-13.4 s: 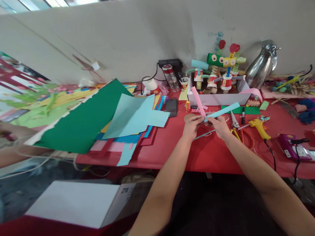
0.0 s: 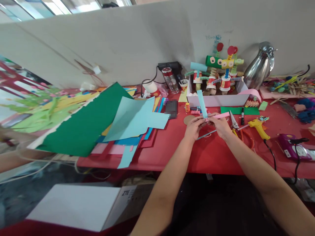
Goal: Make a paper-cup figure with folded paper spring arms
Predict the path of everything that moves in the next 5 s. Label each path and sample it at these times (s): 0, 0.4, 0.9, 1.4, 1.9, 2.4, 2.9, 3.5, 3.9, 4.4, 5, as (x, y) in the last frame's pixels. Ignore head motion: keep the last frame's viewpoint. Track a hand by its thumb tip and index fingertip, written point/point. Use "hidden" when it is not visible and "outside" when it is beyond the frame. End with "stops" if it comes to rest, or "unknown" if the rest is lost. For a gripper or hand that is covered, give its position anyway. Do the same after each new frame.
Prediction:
right hand: (206, 117)/(209, 117) (207, 118)/(209, 117) (209, 118)/(209, 118) (208, 118)/(209, 117) (206, 114)/(208, 117) (202, 119)/(203, 117) stops

